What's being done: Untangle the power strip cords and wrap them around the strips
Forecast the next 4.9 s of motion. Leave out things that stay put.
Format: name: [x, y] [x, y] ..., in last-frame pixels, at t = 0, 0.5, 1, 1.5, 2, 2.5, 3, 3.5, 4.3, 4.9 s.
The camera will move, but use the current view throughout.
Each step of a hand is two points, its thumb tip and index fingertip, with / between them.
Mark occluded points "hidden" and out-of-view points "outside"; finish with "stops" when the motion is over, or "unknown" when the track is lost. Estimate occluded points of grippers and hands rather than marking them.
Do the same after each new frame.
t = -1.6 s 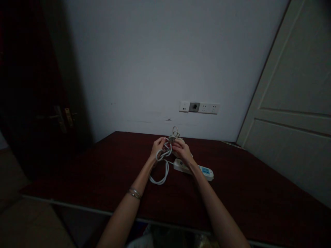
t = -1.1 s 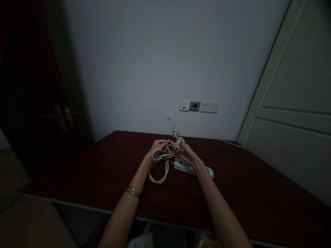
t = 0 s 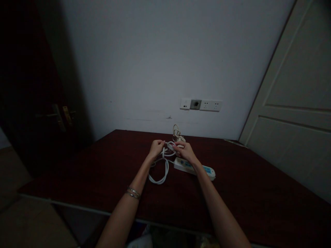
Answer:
white power strip with blue sockets and cord: [193, 169] [197, 168] [193, 165] [193, 164] [194, 163] [194, 165] [194, 165] [194, 164] [190, 162] [193, 164]
left hand: [167, 141]/[166, 146] [164, 138]/[163, 142] [173, 129]/[174, 127] [171, 131]/[169, 131] [179, 153]/[181, 151] [170, 138]/[168, 145] [166, 139]/[164, 143] [160, 131]/[163, 131] [162, 124]/[162, 121] [172, 135]/[170, 141]
right hand: [172, 147]/[172, 145] [172, 146]/[171, 145] [176, 130]/[173, 131] [187, 115]/[185, 119] [199, 114]/[198, 117] [218, 120]/[219, 125] [238, 114]/[235, 116] [221, 108]/[224, 101] [171, 124]/[171, 129] [187, 114]/[191, 120]

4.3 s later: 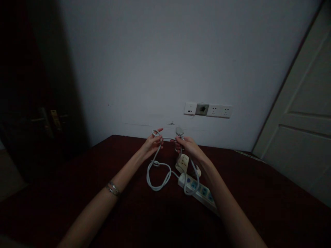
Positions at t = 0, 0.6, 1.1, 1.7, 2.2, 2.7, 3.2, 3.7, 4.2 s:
white power strip with blue sockets and cord: [200, 192] [204, 196] [204, 196] [203, 195] [203, 195] [199, 193] [197, 190] [198, 190] [199, 192]
left hand: [163, 136]/[163, 130] [175, 150]/[172, 156] [164, 142]/[165, 149] [155, 166]/[159, 167] [161, 155]/[163, 151] [161, 152]/[164, 145] [166, 149]/[165, 145] [165, 156]/[168, 153] [165, 161]/[167, 159]
right hand: [174, 136]/[175, 142] [196, 126]/[200, 133] [201, 122]/[203, 130] [211, 125]/[207, 127] [190, 132]/[190, 137] [168, 159]/[176, 165] [165, 157]/[170, 149] [164, 158]/[169, 159] [168, 160]/[167, 160]

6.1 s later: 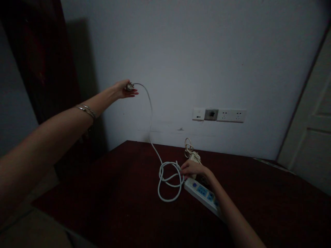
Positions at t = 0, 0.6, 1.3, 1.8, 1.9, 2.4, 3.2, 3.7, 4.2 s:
white power strip with blue sockets and cord: [204, 196] [211, 202] [211, 202] [211, 201] [211, 201] [211, 200] [208, 198] [211, 201] [210, 201]
left hand: [133, 85]/[135, 88] [189, 103]/[189, 109] [170, 148]/[171, 144] [172, 172]/[169, 173] [174, 169]/[167, 171] [175, 161]/[173, 163] [182, 154]/[181, 155] [182, 158]/[183, 161] [176, 153]/[174, 163]
right hand: [180, 174]/[181, 177] [205, 134]/[206, 125] [223, 124]/[215, 124] [253, 130]/[256, 125] [242, 131]/[244, 125] [211, 139]/[208, 135] [185, 151]/[184, 154] [211, 137]/[211, 139] [256, 145]/[257, 146]

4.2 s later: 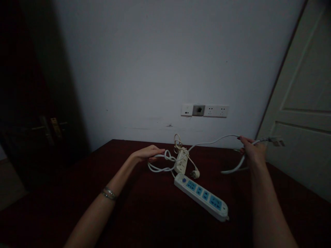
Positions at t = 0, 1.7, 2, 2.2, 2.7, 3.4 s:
left hand: [165, 151]/[164, 161] [153, 160]/[155, 162] [152, 164]/[157, 161] [158, 158]/[158, 158] [161, 149]/[161, 147] [169, 150]/[170, 150]

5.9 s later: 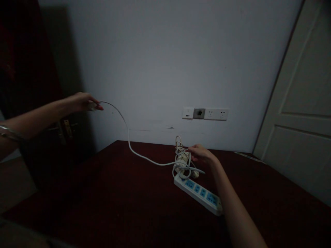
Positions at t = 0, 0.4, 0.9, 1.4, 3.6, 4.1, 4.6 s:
white power strip with blue sockets and cord: [198, 193] [197, 191] [196, 191] [196, 190] [181, 186] [181, 184] [209, 188]
right hand: [186, 151]/[188, 154] [179, 149]/[178, 151] [179, 149]/[179, 151] [181, 151]/[182, 155] [165, 142]/[163, 145] [174, 189]/[170, 172] [205, 195]/[195, 175]

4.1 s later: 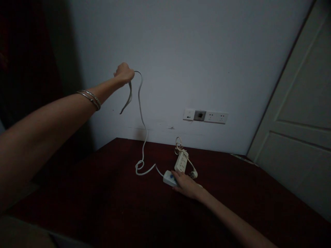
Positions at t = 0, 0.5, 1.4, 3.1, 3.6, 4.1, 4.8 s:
white power strip with blue sockets and cord: [182, 184] [207, 189] [216, 191] [215, 191] [215, 191] [213, 188] [214, 186]
right hand: [175, 189]/[171, 172] [204, 195]/[194, 176] [199, 160]/[193, 152] unknown

